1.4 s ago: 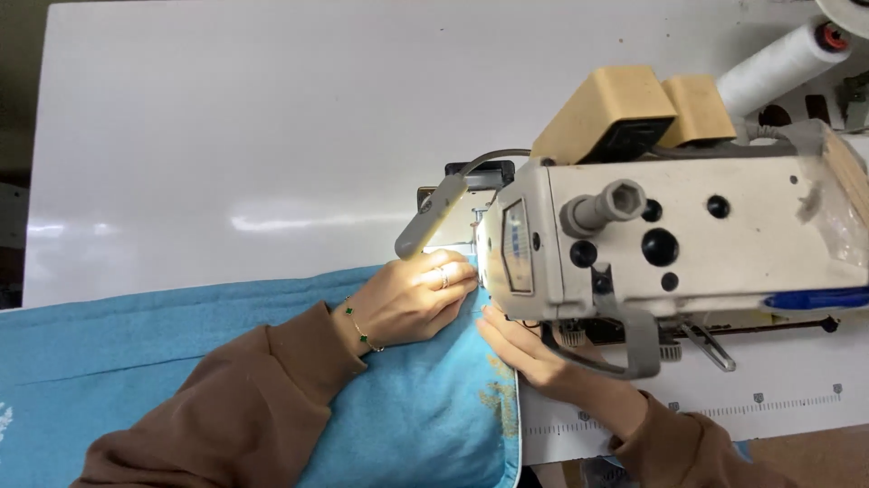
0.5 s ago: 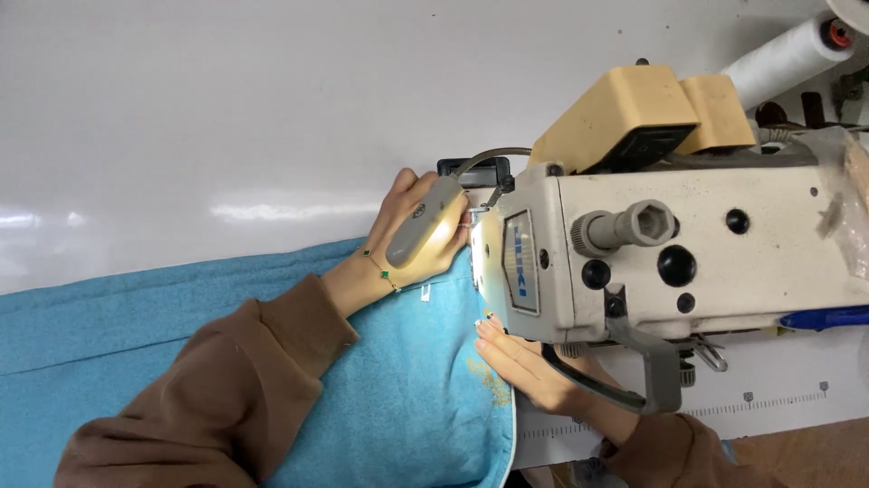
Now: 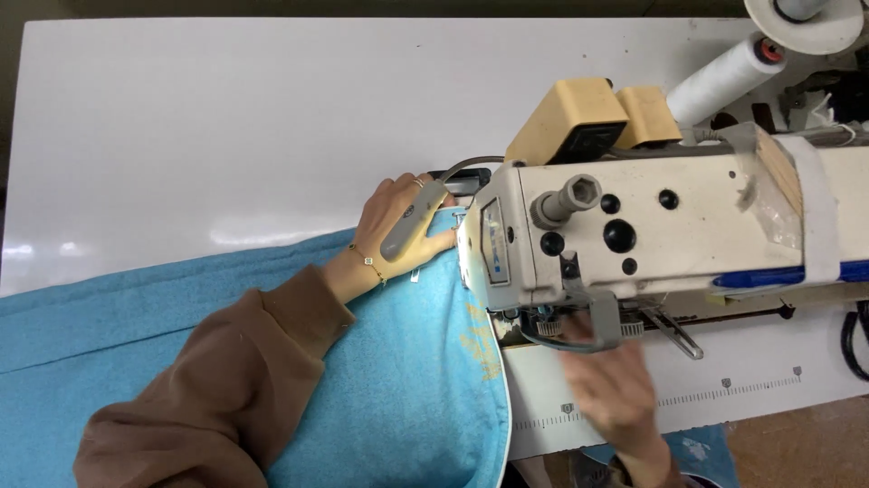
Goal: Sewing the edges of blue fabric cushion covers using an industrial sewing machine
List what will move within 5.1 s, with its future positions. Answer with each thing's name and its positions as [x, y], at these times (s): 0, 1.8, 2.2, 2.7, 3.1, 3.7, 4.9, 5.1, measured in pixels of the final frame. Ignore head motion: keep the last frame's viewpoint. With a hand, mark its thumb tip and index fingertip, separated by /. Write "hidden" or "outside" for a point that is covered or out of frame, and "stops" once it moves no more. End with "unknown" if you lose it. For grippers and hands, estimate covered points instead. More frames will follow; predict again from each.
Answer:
blue cushion cover with tree print: [695, 455] [693, 408] outside outside outside [148, 379] [199, 396] [219, 365]
left hand: [458, 228]/[448, 206] outside outside outside outside [251, 346]/[187, 288] [452, 243]/[432, 221] [450, 217]/[449, 206]
right hand: [574, 362]/[571, 356] [652, 427]/[659, 439] outside outside unknown

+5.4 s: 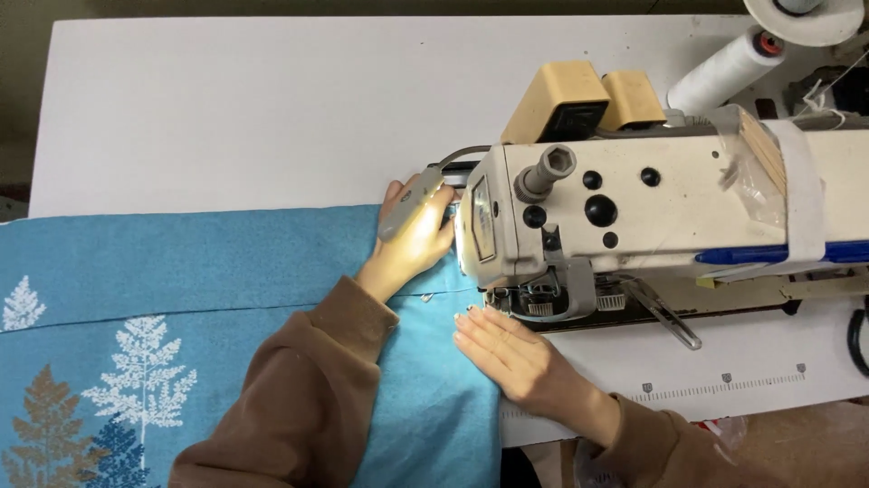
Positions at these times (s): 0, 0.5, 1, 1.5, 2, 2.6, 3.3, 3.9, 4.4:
blue cushion cover with tree print: [238, 339] [254, 320] [270, 254] [246, 214] [235, 223] [242, 160] [214, 166] [232, 385] [311, 434]
left hand: [459, 207]/[453, 203] [455, 204]/[448, 204] [473, 132]/[438, 124] [454, 85]/[465, 42] [466, 224]/[460, 207] [464, 159]/[441, 133] [258, 284]/[305, 262] outside [464, 347]/[474, 300]
right hand: [480, 350]/[456, 335] [484, 403]/[454, 388] [483, 387]/[460, 376] [460, 379]/[457, 338] [471, 372]/[464, 358] [476, 305]/[458, 276] [465, 319]/[465, 315] [377, 459]/[378, 449] outside/[479, 468]

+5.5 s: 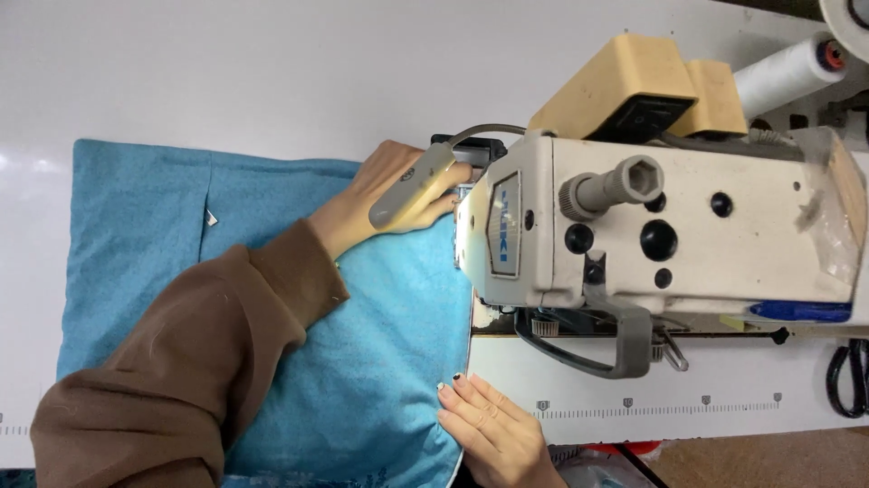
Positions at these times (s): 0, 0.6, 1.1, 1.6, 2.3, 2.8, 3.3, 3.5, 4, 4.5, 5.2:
blue cushion cover with tree print: [285, 352] [280, 254] [280, 274] [288, 329] [280, 267] [284, 159] [286, 125] [281, 131] [284, 79] [288, 72] [279, 86]
left hand: [454, 191]/[463, 178] [480, 95]/[454, 77] [366, 183]/[388, 107] [320, 268]/[306, 220] [461, 178]/[454, 158] [481, 93]/[459, 52] unknown
right hand: [456, 431]/[441, 416] [468, 348]/[447, 335] [441, 394]/[442, 398] outside outside [462, 417]/[447, 404] [450, 372]/[448, 344] [454, 378]/[455, 350] [468, 332]/[456, 300] [455, 316]/[454, 279] [427, 347]/[429, 346]

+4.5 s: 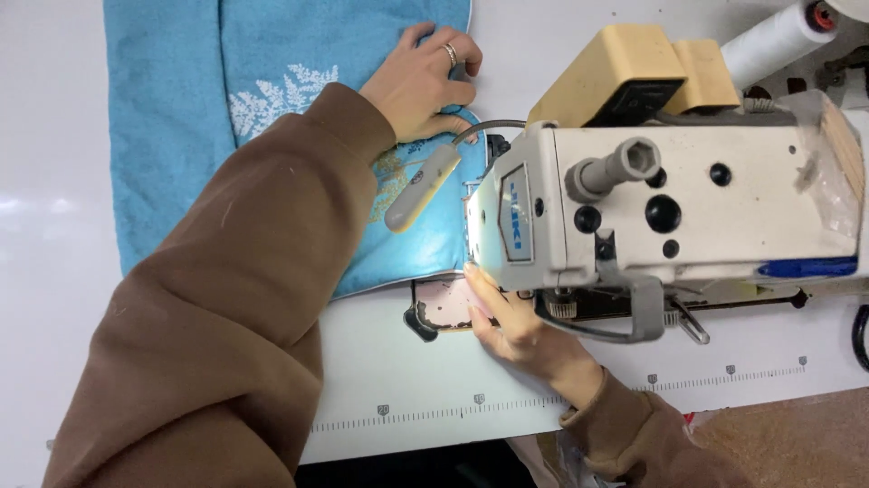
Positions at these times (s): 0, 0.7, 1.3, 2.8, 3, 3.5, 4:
blue cushion cover with tree print: [292, 88] [287, 102] [159, 351] [222, 340] [214, 305] [229, 241] [217, 219]
left hand: [468, 131]/[455, 104] [166, 266]/[219, 246] outside [457, 191]/[457, 189] [478, 145]/[452, 144] [475, 51]/[449, 48] [454, 223]/[455, 217]
right hand: [474, 305]/[469, 269] [450, 336]/[451, 335] [415, 476]/[410, 459] [496, 460]/[475, 428] [501, 404]/[475, 382] [504, 329]/[476, 306] [507, 329]/[471, 300]

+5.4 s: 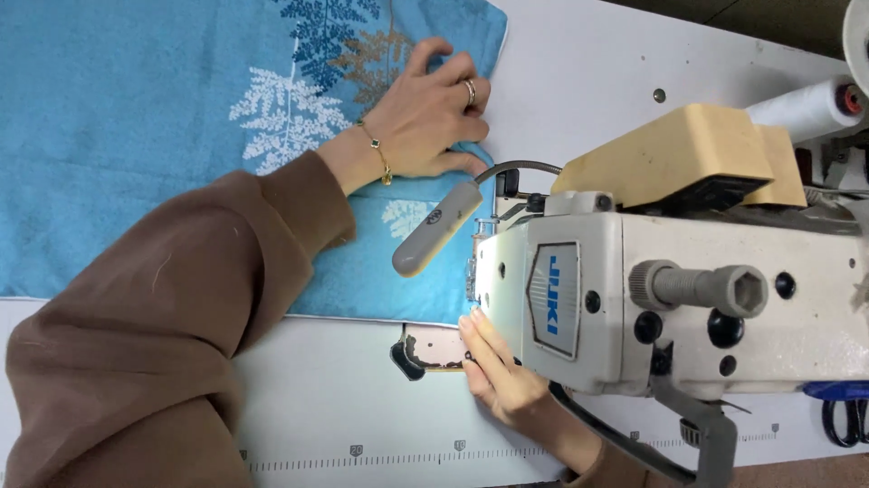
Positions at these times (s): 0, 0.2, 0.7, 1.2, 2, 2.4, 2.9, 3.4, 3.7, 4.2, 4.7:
blue cushion cover with tree print: [204, 129] [207, 116] [183, 108] [128, 118] outside [282, 485] [270, 477] [268, 459] [270, 441] [272, 426] [274, 407]
left hand: [488, 177]/[468, 136] [494, 165]/[465, 112] [481, 141]/[477, 93] [161, 276]/[222, 260] [471, 403]/[476, 366] [468, 382]/[489, 330] [451, 288]/[454, 279] [459, 258]/[444, 252] [459, 247]/[445, 249] [474, 214]/[453, 202] [459, 215]/[471, 215]
right hand: [468, 361]/[461, 328] [465, 354]/[461, 322] [462, 350]/[459, 319] [439, 387]/[431, 367] outside outside outside outside outside outside outside

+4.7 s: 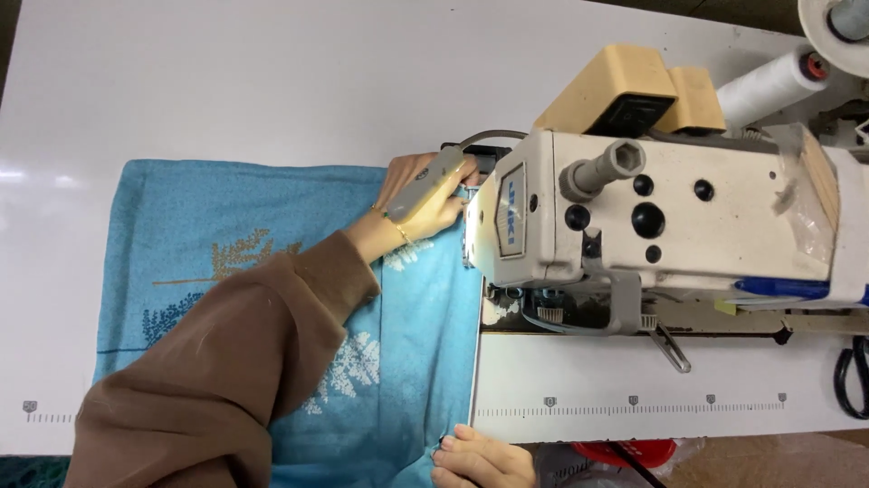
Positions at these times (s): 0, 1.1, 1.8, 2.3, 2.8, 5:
blue cushion cover with tree print: [285, 352] [297, 273] [297, 245] [302, 153] [295, 110] [192, 354]
left hand: [451, 187]/[462, 186] [472, 136]/[480, 119] [470, 179]/[470, 162] [493, 112]/[473, 73] unknown
right hand: [444, 483]/[432, 470] [462, 448]/[448, 440] outside/[450, 478] [469, 381]/[452, 372] [460, 352]/[452, 330] [449, 364]/[445, 366]

